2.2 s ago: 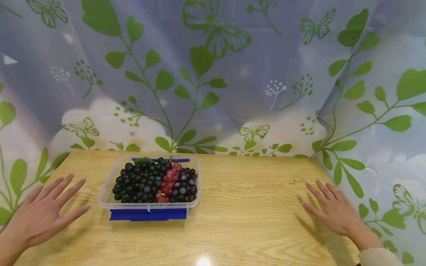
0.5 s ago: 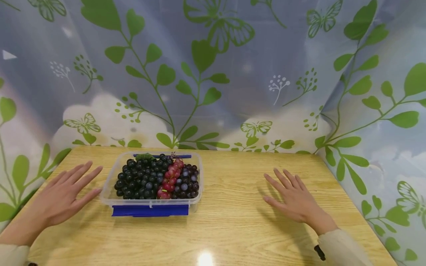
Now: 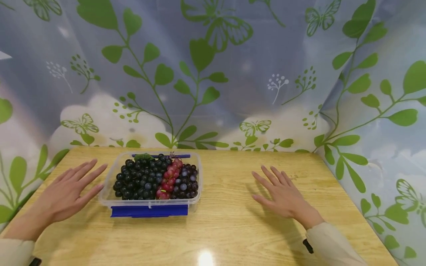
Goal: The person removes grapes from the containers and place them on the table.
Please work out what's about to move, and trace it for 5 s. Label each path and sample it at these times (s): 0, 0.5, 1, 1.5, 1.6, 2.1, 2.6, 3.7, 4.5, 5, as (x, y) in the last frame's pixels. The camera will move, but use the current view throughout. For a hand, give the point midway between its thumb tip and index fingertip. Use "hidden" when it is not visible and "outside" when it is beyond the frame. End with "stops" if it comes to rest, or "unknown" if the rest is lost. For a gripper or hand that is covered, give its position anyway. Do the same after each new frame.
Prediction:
left hand: (112, 174) (116, 172) (120, 173) stops

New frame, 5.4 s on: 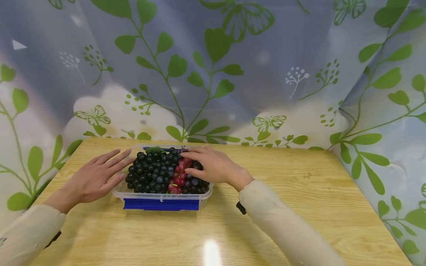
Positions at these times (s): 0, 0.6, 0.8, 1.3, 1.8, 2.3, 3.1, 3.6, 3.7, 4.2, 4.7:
right hand: (185, 161) (179, 167) (179, 168) (179, 168) (179, 168) stops

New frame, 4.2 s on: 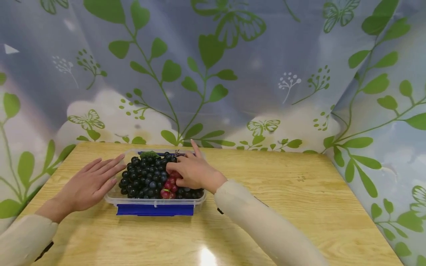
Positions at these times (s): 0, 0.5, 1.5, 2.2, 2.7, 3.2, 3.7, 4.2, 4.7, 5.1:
bunch of light red grapes: (172, 181) (174, 180) (186, 169) (213, 165) (219, 175) (222, 183) (217, 190) (215, 191) stops
right hand: (175, 176) (177, 174) (190, 156) (216, 153) (222, 165) (223, 173) (216, 181) (216, 184) stops

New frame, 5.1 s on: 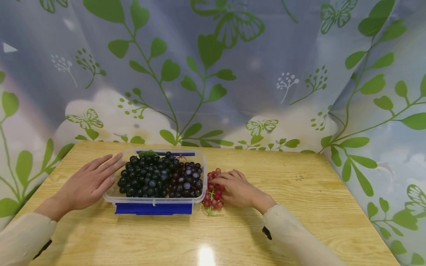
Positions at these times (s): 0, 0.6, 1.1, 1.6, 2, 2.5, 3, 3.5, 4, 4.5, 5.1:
bunch of light red grapes: (214, 191) (208, 198) stops
bunch of dark purple grapes: (190, 180) (190, 180) (190, 180) (190, 180) (190, 180) (190, 180) (190, 180) (190, 180) (187, 181) (188, 181) (184, 172)
right hand: (216, 186) (220, 175) (217, 168) (205, 166) (194, 169) (187, 174) (187, 176) (189, 176) (188, 176) (190, 177) (191, 164)

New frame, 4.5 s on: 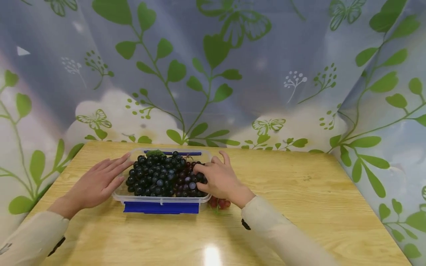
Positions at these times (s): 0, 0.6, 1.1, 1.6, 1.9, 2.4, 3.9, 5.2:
bunch of dark purple grapes: (195, 180) (192, 172) (205, 165) (229, 165) (240, 168) (240, 171) (238, 189) (237, 190)
right hand: (196, 176) (198, 163) (212, 155) (237, 157) (247, 160) (247, 161) (241, 181) (249, 168)

